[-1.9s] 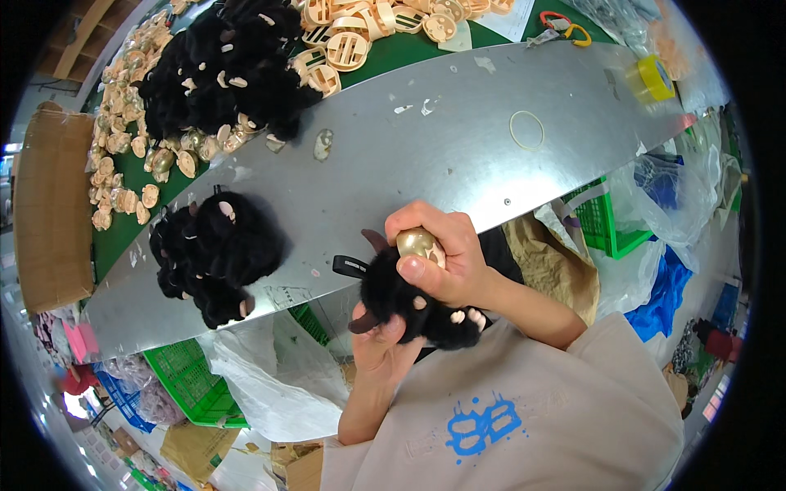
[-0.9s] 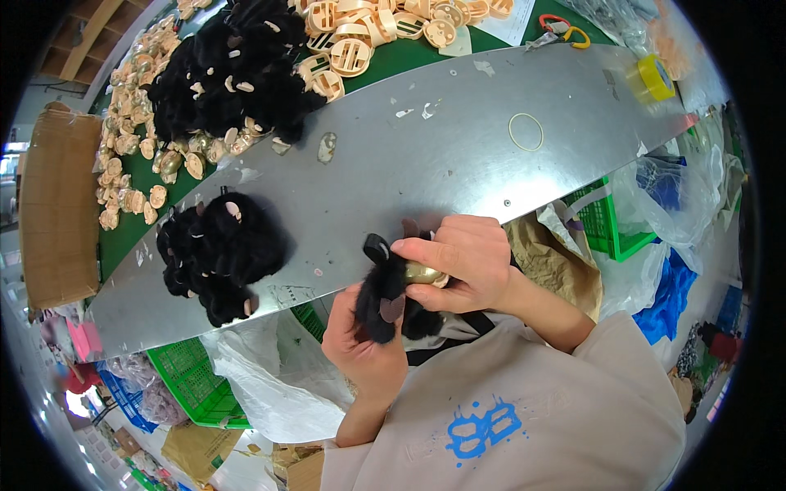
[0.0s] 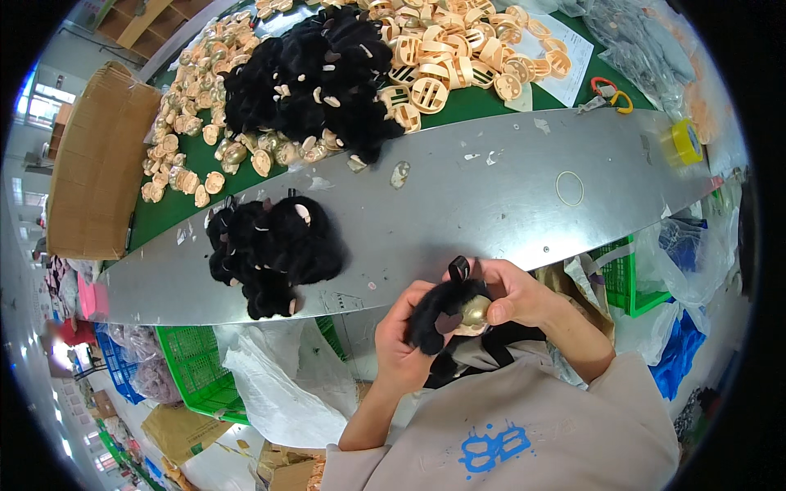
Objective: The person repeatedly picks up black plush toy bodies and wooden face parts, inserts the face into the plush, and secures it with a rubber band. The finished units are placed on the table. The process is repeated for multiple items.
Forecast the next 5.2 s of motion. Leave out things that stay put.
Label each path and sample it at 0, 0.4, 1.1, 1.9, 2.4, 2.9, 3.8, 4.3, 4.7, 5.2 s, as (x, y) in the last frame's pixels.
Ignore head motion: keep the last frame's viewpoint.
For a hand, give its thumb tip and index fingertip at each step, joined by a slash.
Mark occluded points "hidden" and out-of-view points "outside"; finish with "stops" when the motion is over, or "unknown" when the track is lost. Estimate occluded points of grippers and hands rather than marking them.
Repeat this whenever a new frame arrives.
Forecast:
black plush toy with brown horns: (442, 313) (448, 313) (454, 316) (472, 354) (487, 355) (447, 315) (456, 304) (444, 290) (401, 296) (416, 289)
gold and beige face piece: (474, 314) (469, 324) (472, 335) hidden hidden hidden hidden hidden hidden hidden
left hand: (454, 318)/(448, 298) (451, 319)/(445, 298) (453, 325)/(442, 307) (457, 369)/(453, 343) (475, 360)/(464, 344) (463, 320)/(433, 309) (455, 327)/(421, 276) (445, 311)/(422, 282) (393, 316)/(379, 290) (414, 299)/(405, 287)
right hand: (490, 320)/(444, 282) (477, 342)/(461, 301) (472, 358)/(465, 297) (471, 383)/(489, 349) (489, 364)/(503, 354) (458, 333)/(475, 313) (457, 329)/(452, 246) (484, 217)/(473, 189) (481, 85)/(482, 79) (497, 205)/(488, 219)

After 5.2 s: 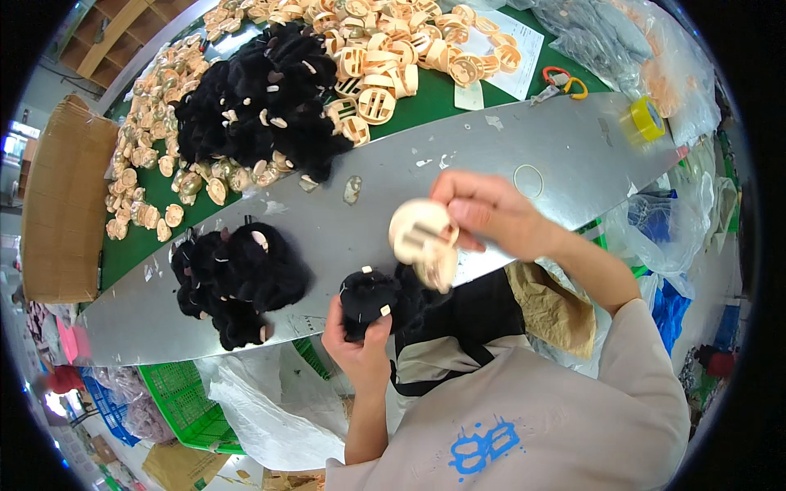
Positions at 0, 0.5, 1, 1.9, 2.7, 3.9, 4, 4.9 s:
black plush toy with brown horns: (381, 302) (374, 245) (390, 250) (422, 304) (412, 331) (390, 276) (389, 278) (401, 273)
beige slotted round cap: (418, 228) (407, 198) (462, 141) (446, 283) (448, 320) (419, 285) (415, 288) hidden
gold and beige face piece: (436, 268) (434, 198) (431, 148) (454, 153) stops
left hand: (380, 312)/(369, 301) (388, 247)/(376, 242) (387, 264)/(376, 252) (447, 297)/(423, 282) (451, 323)/(421, 307) (394, 305)/(386, 305) (396, 301)/(384, 305) (405, 281)/(394, 287)
right hand: (451, 209)/(444, 223) (382, 215)/(412, 199) (448, 156)/(462, 123) (439, 302)/(402, 260) (432, 263)/(437, 301) (408, 297)/(424, 277) (405, 295)/(422, 279) (411, 239)/(402, 244)

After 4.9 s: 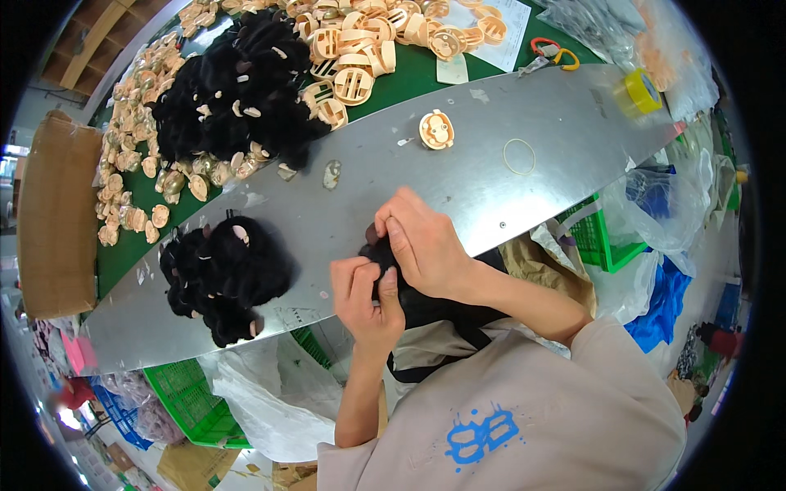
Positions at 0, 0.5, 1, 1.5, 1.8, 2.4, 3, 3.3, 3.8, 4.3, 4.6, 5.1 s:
black plush toy with brown horns: (386, 260) (399, 248) (409, 242) (417, 242) (412, 234) (398, 270) (403, 252) (328, 284) (202, 285) stops
beige slotted round cap: hidden hidden hidden hidden hidden (395, 261) (413, 258) hidden hidden hidden hidden hidden
gold and beige face piece: (436, 130) (436, 130) (436, 130) (436, 130) (436, 130) (436, 130) (436, 130) (436, 130) (425, 136) (478, 188) (493, 226) (483, 214)
left hand: (391, 268)/(380, 275) (406, 258)/(395, 265) (419, 254)/(405, 262) (426, 254)/(412, 265) (416, 252)/(407, 264) (371, 262)/(371, 273) (402, 275)/(363, 262) (319, 284)/(264, 260) (213, 287)/(184, 277) (293, 128)/(266, 126) (288, 135)/(269, 136) (304, 138)/(280, 130)
right hand: (393, 224)/(385, 230) (401, 214)/(407, 224) (413, 193)/(425, 221) (418, 187)/(428, 210) (420, 174)/(424, 186) (403, 263)/(404, 244) (426, 260)/(428, 229) (417, 248)/(413, 204) (424, 137)/(432, 119) (482, 191)/(474, 177) (497, 221)/(487, 218) (483, 212)/(474, 211)

